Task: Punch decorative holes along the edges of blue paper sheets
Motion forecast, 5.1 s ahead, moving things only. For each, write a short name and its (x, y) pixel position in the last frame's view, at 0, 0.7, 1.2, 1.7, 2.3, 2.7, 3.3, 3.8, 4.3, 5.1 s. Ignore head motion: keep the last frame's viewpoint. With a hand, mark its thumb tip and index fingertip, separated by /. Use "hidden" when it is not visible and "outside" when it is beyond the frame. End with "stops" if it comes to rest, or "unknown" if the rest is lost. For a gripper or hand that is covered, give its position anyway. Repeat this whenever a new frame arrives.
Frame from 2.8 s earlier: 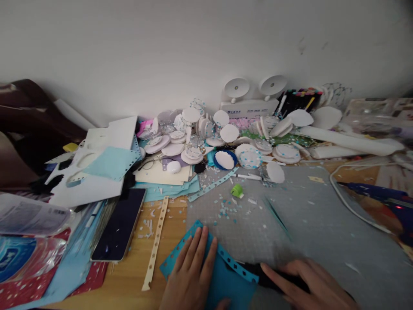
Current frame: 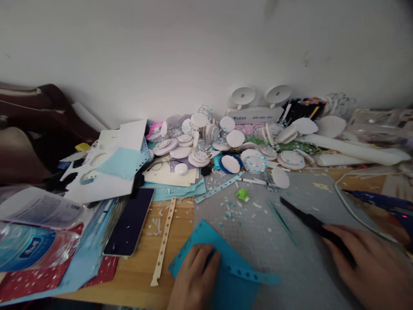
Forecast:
dark blue paper sheet: (221, 274) (214, 276) (214, 271) (218, 264) (224, 255) (222, 256) (224, 248) (221, 240) (224, 245) (225, 256)
long black craft knife: (324, 231) (331, 236) stops
small green hole punch: (243, 195) (243, 195) (243, 195) (243, 195) (244, 192) (248, 199) (249, 208) (242, 218) (236, 225) (234, 231)
left hand: (210, 266)/(222, 253) (203, 308)/outside unknown
right hand: (325, 240)/(323, 231) (248, 280)/(247, 265) (248, 274)/(242, 272) unknown

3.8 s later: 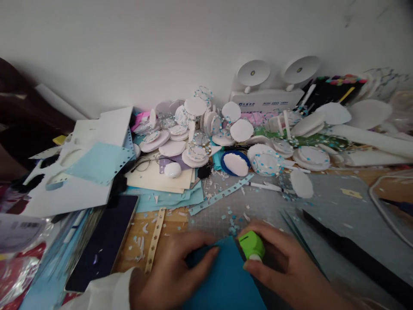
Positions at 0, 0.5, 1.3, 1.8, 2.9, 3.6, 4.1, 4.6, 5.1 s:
dark blue paper sheet: (223, 282) (227, 291) outside outside outside (231, 308) (244, 291) (249, 302) outside
small green hole punch: (252, 245) (242, 254) (240, 261) (240, 257) (241, 274) (237, 258) (233, 265) (229, 272) (232, 280)
teal tweezers: (302, 241) (302, 241) (302, 241) (302, 241) (302, 241) (302, 241) (302, 241) (294, 237) (272, 286)
left hand: (216, 250)/(222, 252) (221, 254)/(226, 257) outside/(233, 262) (241, 289)/(229, 267) outside/(237, 258) (221, 259)/(229, 264) (234, 285)/(235, 254) (227, 289)/(236, 261) (230, 296)/(240, 268)
right hand: (241, 260)/(240, 243) (232, 273)/(230, 246) (234, 274)/(231, 259) (231, 271)/(230, 256) (241, 271)/(239, 277) (233, 281)/(235, 251) (241, 285)/(241, 257) (302, 251)/(302, 245) (286, 305)/(271, 286)

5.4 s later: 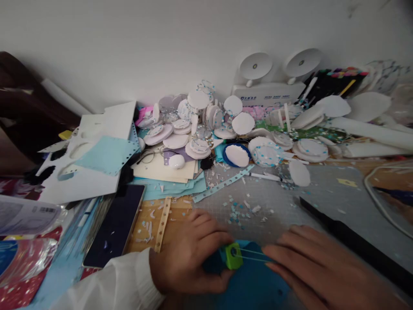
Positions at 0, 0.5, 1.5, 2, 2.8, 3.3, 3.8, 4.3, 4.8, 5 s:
dark blue paper sheet: (248, 279) (248, 280) (251, 265) (248, 271) (251, 274) (252, 277) (253, 277) (256, 280) (251, 276) (237, 282)
small green hole punch: (234, 256) (234, 257) (235, 241) (226, 243) (233, 258) (233, 258) (232, 255) (234, 262) (222, 238) (222, 238)
teal tweezers: (265, 257) (265, 257) (266, 236) (262, 230) (279, 248) (275, 244) (269, 230) (269, 207) (269, 200) (276, 204)
left hand: (232, 266)/(240, 244) (233, 266)/(241, 247) (245, 275)/(230, 239) (236, 264)/(225, 241) (239, 275)/(236, 245) (237, 275)/(236, 246) (240, 276)/(232, 245) (240, 288)/(234, 252) (236, 251)/(218, 235) (235, 253)/(219, 238)
right hand: (289, 259)/(268, 258) (284, 260)/(272, 269) (249, 241)/(242, 241) (255, 227)/(250, 235) (271, 254)/(259, 252) (264, 245)/(256, 252) (265, 226)/(260, 234) (264, 207)/(256, 206) (273, 203)/(267, 192) (244, 265)/(232, 227)

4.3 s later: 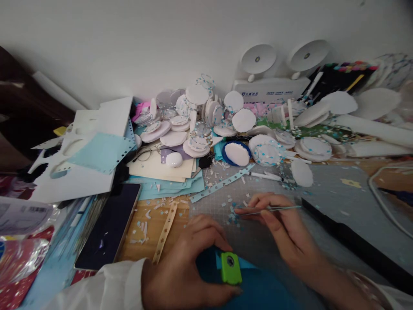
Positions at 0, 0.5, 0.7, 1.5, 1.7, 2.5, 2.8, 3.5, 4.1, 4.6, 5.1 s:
dark blue paper sheet: (255, 287) (249, 283) (234, 289) (227, 293) (225, 285) (233, 289) (233, 296) (233, 292) (229, 293) (248, 279) (248, 283)
small green hole punch: (231, 267) (219, 241) (220, 241) (236, 236) (236, 235) (238, 244) (234, 247) (234, 245) (233, 253) (236, 256) (232, 256)
teal tweezers: (270, 209) (269, 200) (276, 205) (276, 205) (276, 205) (276, 205) (276, 205) (276, 205) (276, 205) (265, 199) (270, 196)
left hand: (237, 295)/(232, 257) (233, 256)/(215, 238) (233, 258)/(216, 240) (212, 232)/(219, 238) (212, 231)/(219, 237) (230, 258)/(230, 234) (244, 285)/(236, 237) (221, 242)/(238, 227) (240, 272)/(232, 237) (235, 274)/(235, 243) (229, 269)/(236, 243)
right hand: (264, 209)/(256, 208) (274, 204)/(268, 192) (242, 270)/(230, 231) (230, 255)/(228, 224) (229, 256)/(227, 224) (234, 255)/(229, 240) (237, 257)/(228, 251) (228, 262)/(222, 240) (226, 271)/(224, 249) (268, 200)/(264, 201) (264, 201)/(266, 198)

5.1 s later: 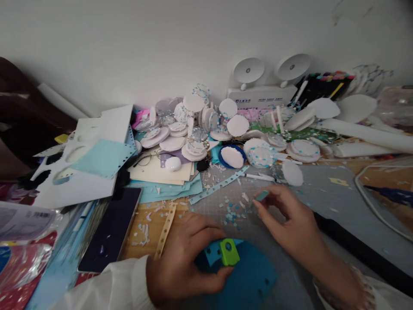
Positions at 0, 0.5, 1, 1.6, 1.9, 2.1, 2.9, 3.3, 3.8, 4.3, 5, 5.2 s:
dark blue paper sheet: (244, 276) (240, 274) (240, 274) (239, 274) (238, 274) (238, 274) (239, 275) (241, 276) (240, 277) (241, 275) (230, 269) (227, 265)
small green hole punch: (229, 252) (227, 250) (228, 251) (228, 250) (228, 249) (228, 249) (229, 252) (230, 254) (230, 254) (230, 252) (219, 234) (222, 236)
teal tweezers: (263, 195) (281, 243) (266, 234) (267, 236) (269, 236) (269, 241) (267, 243) (261, 234) (268, 245) (268, 234) (257, 195) (257, 201)
left hand: (226, 265)/(232, 240) (226, 263)/(229, 237) (227, 260)/(232, 239) (228, 259)/(232, 238) (228, 259)/(230, 237) (228, 259)/(230, 238) (229, 262)/(230, 239) (230, 263)/(231, 239) (229, 263)/(229, 238) (230, 261)/(231, 240) (224, 236)/(217, 233) (226, 238)/(224, 233)
right hand: (258, 201)/(259, 198) (258, 249)/(258, 244) (249, 241)/(245, 238) (249, 243)/(244, 238) (251, 244)/(249, 238) (252, 248)/(248, 244) (252, 248)/(249, 247) (251, 239)/(249, 243) (253, 249)/(249, 249) (257, 239)/(254, 241) (260, 201)/(255, 193) (230, 258)/(226, 219)

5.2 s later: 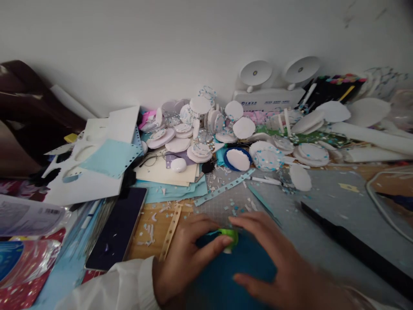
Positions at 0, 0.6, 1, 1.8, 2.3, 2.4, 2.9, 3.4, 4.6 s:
dark blue paper sheet: (234, 269) (230, 280) (233, 281) (249, 276) (249, 276) (248, 277) (242, 267) (244, 271) (251, 277)
small green hole punch: (228, 239) (237, 253) (239, 246) (235, 259) (233, 249) (234, 250) (226, 247) (229, 251) (233, 260)
teal tweezers: (265, 203) (265, 203) (265, 203) (265, 203) (261, 201) (263, 198) (271, 234) (271, 244) (277, 206)
left hand: (233, 241)/(230, 236) (228, 244)/(232, 257) (227, 248)/(236, 254) (242, 281)/(239, 247) (230, 262)/(237, 238) (236, 266)/(236, 238) (229, 252)/(232, 237) (231, 253)/(234, 239) (238, 271)/(239, 247)
right hand: (236, 262)/(233, 222) (237, 270)/(228, 243) (238, 258)/(234, 233) (242, 278)/(236, 260) (261, 204)/(261, 204) (265, 203)/(264, 203) (269, 236)/(268, 234) (257, 248)/(256, 247) (275, 205)/(272, 204)

